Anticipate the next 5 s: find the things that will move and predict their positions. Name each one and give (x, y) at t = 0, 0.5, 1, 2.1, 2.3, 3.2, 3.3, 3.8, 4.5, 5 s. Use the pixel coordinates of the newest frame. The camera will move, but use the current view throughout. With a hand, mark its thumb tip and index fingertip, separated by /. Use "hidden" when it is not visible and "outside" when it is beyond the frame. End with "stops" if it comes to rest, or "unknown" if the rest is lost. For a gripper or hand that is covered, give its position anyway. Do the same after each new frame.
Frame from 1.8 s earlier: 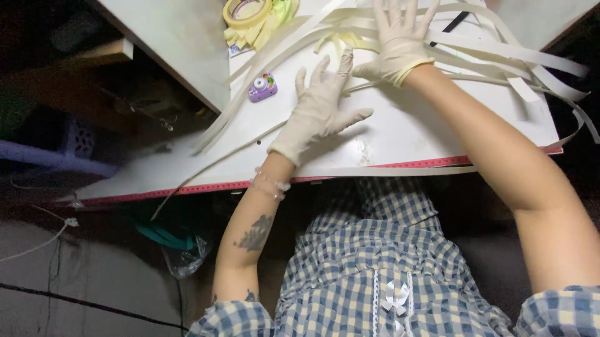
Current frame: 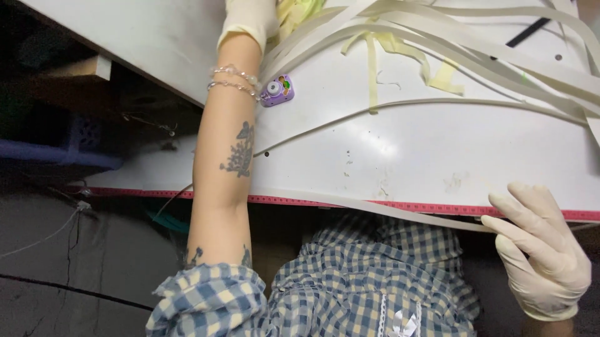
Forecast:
bundle of long white strips: (431, 33) (431, 33) (431, 33) (431, 33) (431, 33) (431, 33) (431, 33) (365, 30) (393, 4) (385, 39)
single long white strip: (403, 214) (403, 214) (403, 214) (472, 215) (496, 195) (371, 118) (345, 109) (314, 85) hidden hidden
thin white tape roll: hidden outside hidden (332, 5) (349, 215) (329, 275) (338, 283) (330, 292) (327, 292) (333, 319)
right hand: (496, 233)/(488, 218) (519, 213)/(504, 206) (549, 232)/(525, 221) (599, 213)/outside outside (431, 142)/(419, 107) (402, 112)/(363, 85) (348, 65)/(305, 15) (364, 34)/(360, 32) (348, 111)/(384, 104)

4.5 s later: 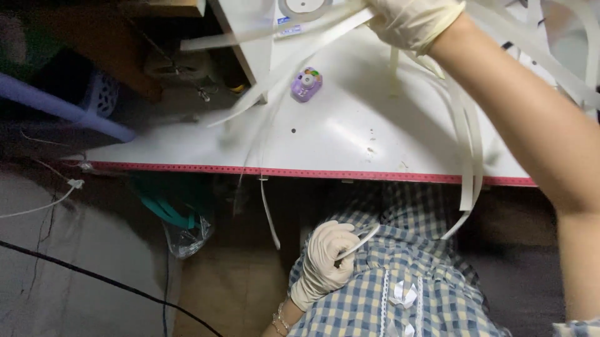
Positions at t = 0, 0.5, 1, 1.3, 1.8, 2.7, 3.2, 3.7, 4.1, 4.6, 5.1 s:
bundle of long white strips: (398, 14) (411, 18) (406, 229) (383, 219) (388, 222) (383, 220) (388, 226) (382, 227) (386, 226) (394, 231) (406, 243)
thin white tape roll: (357, 243) (372, 257) (334, 301) (364, 262) (366, 236) (353, 211) (394, 220) (390, 222) (398, 226) (379, 225) (352, 217)
left hand: (348, 247)/(354, 248) (365, 266)/(360, 266) (317, 324)/(314, 328) (352, 285)/(353, 285) (354, 241)/(355, 251) (350, 217)/(350, 222) (395, 230)/(397, 227) (393, 227)/(388, 227) (398, 229)/(387, 233) (380, 229)/(385, 224) (355, 223)/(365, 232)
right hand: (382, 30)/(377, 29) (412, 55)/(431, 59) (391, 232)/(392, 223) (369, 214)/(365, 210) (379, 232)/(363, 217) (407, 234)/(396, 214) (410, 247)/(396, 232) (413, 244)/(402, 233) (407, 239)/(403, 241) (448, 243)/(444, 226) (401, 82)/(463, 41)

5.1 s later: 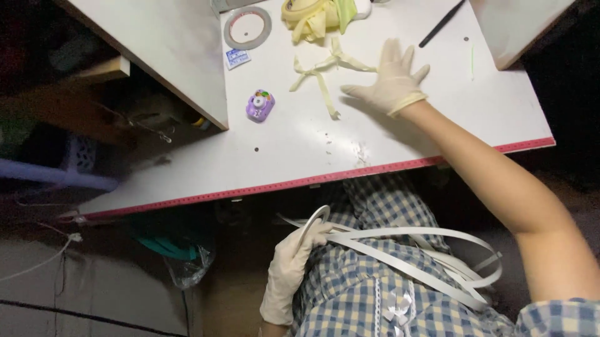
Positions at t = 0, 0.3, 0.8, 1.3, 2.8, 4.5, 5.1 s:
bundle of long white strips: (389, 245) (389, 245) (387, 245) (383, 242) (384, 241) (418, 233) (418, 233)
thin white tape roll: (312, 229) (308, 226) (306, 230) (302, 226) (300, 225) (340, 127) (340, 127)
yellow masking tape scrap: (335, 64) (324, 71) (365, 58) (358, 69) (336, 19) (373, 220) (339, 201)
left hand: (313, 235)/(330, 241) (301, 236)/(324, 240) (302, 239)/(323, 244) (297, 238)/(318, 236) (287, 235)/(318, 232) (368, 198)/(366, 188) (313, 172)/(361, 203)
right hand: (340, 89)/(391, 37) (302, 98)/(320, 44) (364, 40)/(353, 38) (362, 92)/(364, 79) (309, 12)/(315, 14) (404, 258)/(402, 213) (493, 267)/(479, 214)

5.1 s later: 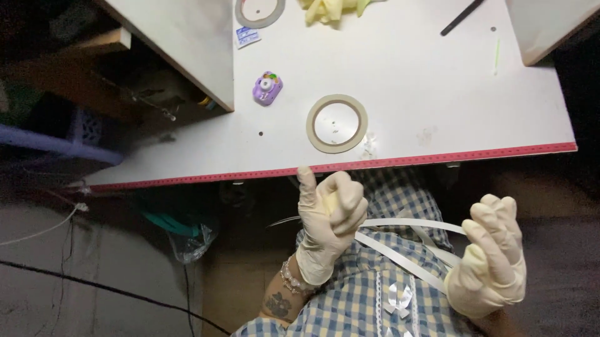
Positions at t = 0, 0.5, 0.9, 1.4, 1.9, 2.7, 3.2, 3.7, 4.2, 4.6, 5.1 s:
thin white tape roll: (337, 124) (337, 124) (337, 124) (337, 124) (337, 124) (337, 124) (338, 123) (299, 171) (312, 225) stops
yellow masking tape scrap: (328, 199) (378, 212) (391, 224) (407, 238) (425, 254) (386, 32) stops
left hand: (303, 168)/(348, 205) (370, 177)/(392, 156) (366, 235)/(366, 174) (406, 294)/(401, 214) (458, 273)/(472, 236) (333, 50)/(332, 42) (362, 160)/(346, 132) (281, 172)/(279, 162) (283, 216)/(294, 218) stops
right hand: (476, 279)/(469, 225) (410, 244)/(427, 190) (448, 246)/(496, 218) (431, 274)/(433, 189) (592, 273)/outside outside (587, 222)/(588, 192) (482, 192)/(457, 163) (352, 131)/(358, 138) (365, 104)/(373, 100) (355, 117)/(364, 112)

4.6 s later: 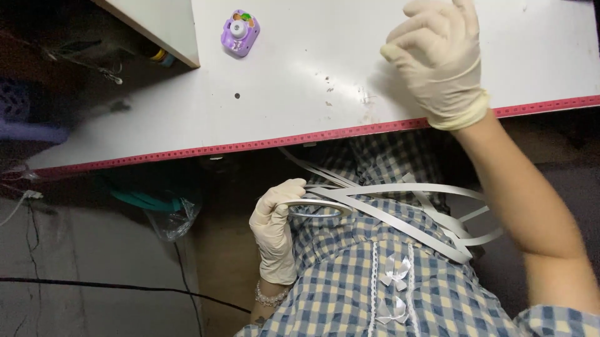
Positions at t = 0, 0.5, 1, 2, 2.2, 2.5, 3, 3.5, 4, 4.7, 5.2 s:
thin white tape roll: (317, 208) (318, 210) (319, 206) (319, 205) (319, 205) (322, 204) (324, 208) (355, 247) (374, 250) (376, 262) (360, 278)
left hand: (283, 203)/(296, 204) (286, 204)/(299, 202) (287, 201)/(302, 192) (291, 198)/(303, 190) (290, 198)/(304, 190) (292, 199)/(306, 187) (293, 204)/(307, 199) (379, 234)/(382, 182) (389, 213)/(385, 220) (376, 201)/(380, 204) (369, 209)/(401, 201)
right hand: (376, 61)/(386, 55) (363, 78)/(375, 72) (352, 115)/(358, 97) (360, 117)/(366, 95) (355, 115)/(364, 105) (361, 83)/(370, 91) (382, 119)/(404, 28) (376, 226)/(420, 112) (370, 220)/(416, 155) (388, 238)/(369, 198) (429, 222)/(428, 209)

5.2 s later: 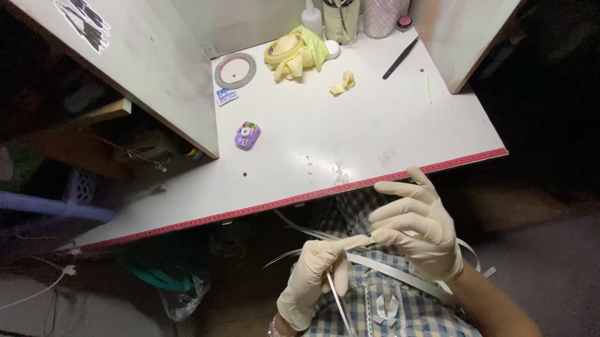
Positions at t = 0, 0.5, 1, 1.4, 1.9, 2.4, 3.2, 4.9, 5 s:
thin white tape roll: (339, 301) (335, 301) (335, 298) (335, 299) (337, 298) (342, 300) (246, 309) (275, 284) (277, 285)
black tweezers: (400, 58) (400, 58) (400, 58) (400, 58) (400, 58) (400, 58) hidden hidden (414, 132)
left hand: (342, 244)/(369, 237) (332, 243)/(356, 242) (326, 241)/(350, 242) (321, 241)/(347, 242) (333, 247)/(346, 237) (343, 250)/(345, 259) (208, 266)/(219, 265) (248, 248)/(252, 240) (249, 247)/(254, 240)
right hand: (376, 239)/(376, 231) (390, 221)/(388, 225) (408, 210)/(401, 226) (402, 204)/(402, 185) (369, 261)/(382, 179) (347, 295)/(328, 237) (381, 192)/(374, 173) unknown

